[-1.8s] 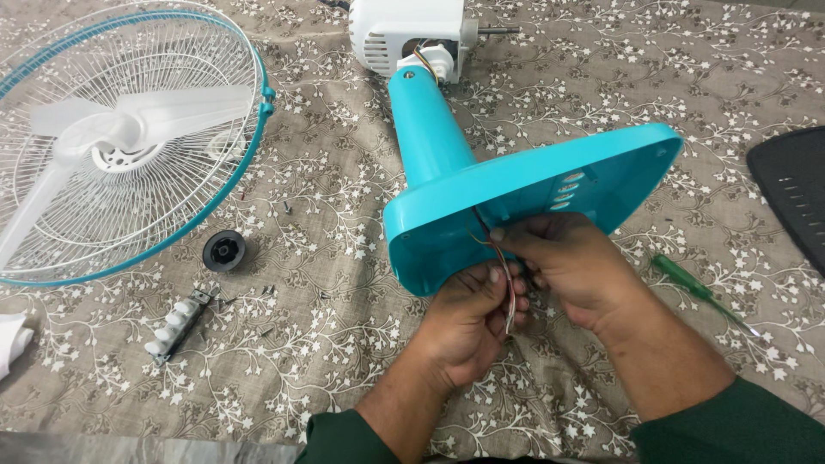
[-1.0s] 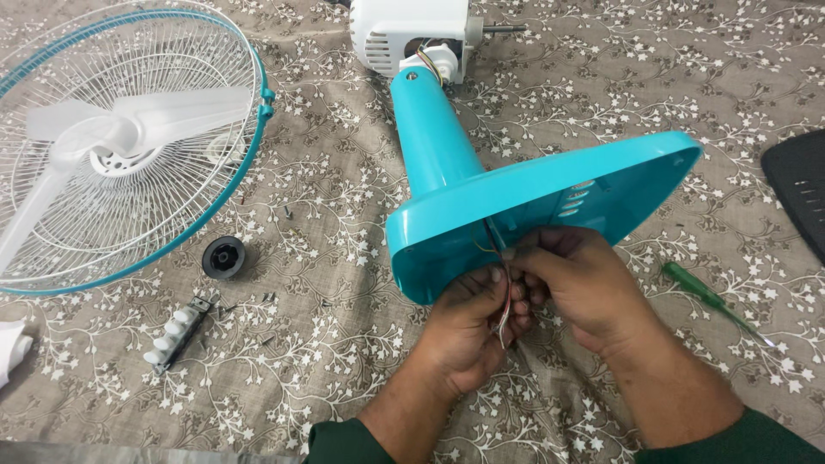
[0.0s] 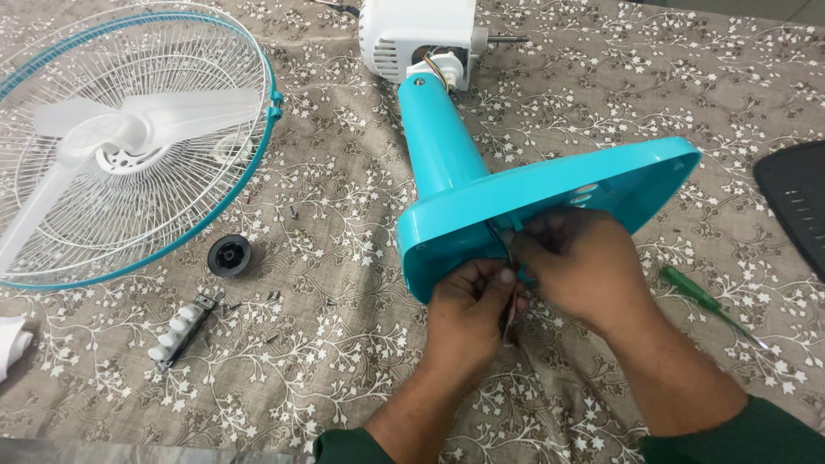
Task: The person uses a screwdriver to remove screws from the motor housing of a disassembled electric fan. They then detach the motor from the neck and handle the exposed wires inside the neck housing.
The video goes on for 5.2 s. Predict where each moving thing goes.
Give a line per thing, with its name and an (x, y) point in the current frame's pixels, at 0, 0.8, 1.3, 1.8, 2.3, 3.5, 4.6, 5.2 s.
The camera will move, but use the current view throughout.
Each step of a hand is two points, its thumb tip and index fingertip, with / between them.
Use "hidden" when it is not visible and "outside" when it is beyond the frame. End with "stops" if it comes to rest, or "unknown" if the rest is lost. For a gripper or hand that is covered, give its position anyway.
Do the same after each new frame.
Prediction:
left hand: (510, 271)/(518, 272) (505, 267)/(519, 277) (501, 268)/(516, 279) (497, 266)/(508, 273) (509, 273)/(521, 278) (495, 257)/(503, 265) (502, 256)/(501, 267) (515, 264)/(511, 275)
right hand: (511, 241)/(524, 248) (515, 262)/(521, 269) (508, 253)/(518, 255) (513, 276)/(521, 296) (520, 296)/(521, 305) (520, 278)/(516, 265) stops

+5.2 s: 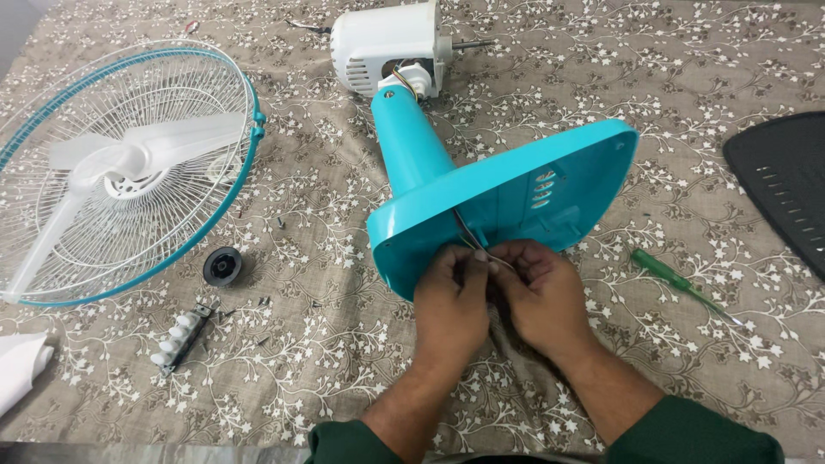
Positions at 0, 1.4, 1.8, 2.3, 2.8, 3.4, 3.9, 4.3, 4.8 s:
left hand: (480, 252)/(480, 264) (461, 246)/(475, 251) (458, 236)/(465, 242) (465, 236)/(473, 246) (475, 238)/(478, 254) (480, 240)/(481, 250) (474, 246)/(476, 256) (479, 247)/(480, 257) (474, 265)/(484, 259)
right hand: (493, 266)/(487, 255) (488, 277)/(487, 290) (493, 274)/(492, 285) (490, 265)/(487, 258) (495, 264)/(495, 249) (498, 260)/(492, 246) (496, 261)/(495, 250) (493, 263)/(490, 255) (484, 274)/(489, 268)

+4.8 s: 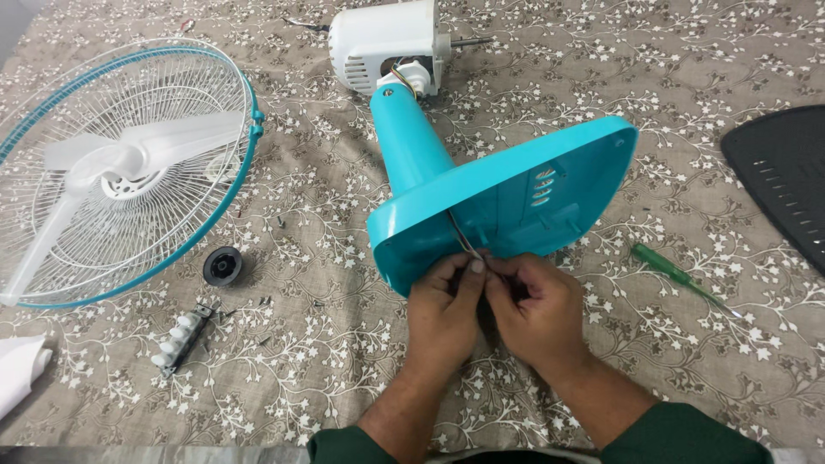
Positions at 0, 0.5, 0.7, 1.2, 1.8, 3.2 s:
bundle of thin colored wires: (474, 254) (480, 249) (478, 252) (476, 252) (473, 271) (465, 276)
left hand: (479, 265)/(489, 259) (486, 263)/(485, 264) (485, 262)/(484, 264) (481, 261)/(479, 266) (468, 279)/(481, 278) (480, 306)/(482, 290)
right hand: (490, 274)/(495, 267) (497, 270)/(496, 262) (496, 271)/(500, 264) (494, 287)/(498, 283) (510, 291)/(503, 294) (493, 330)/(492, 337)

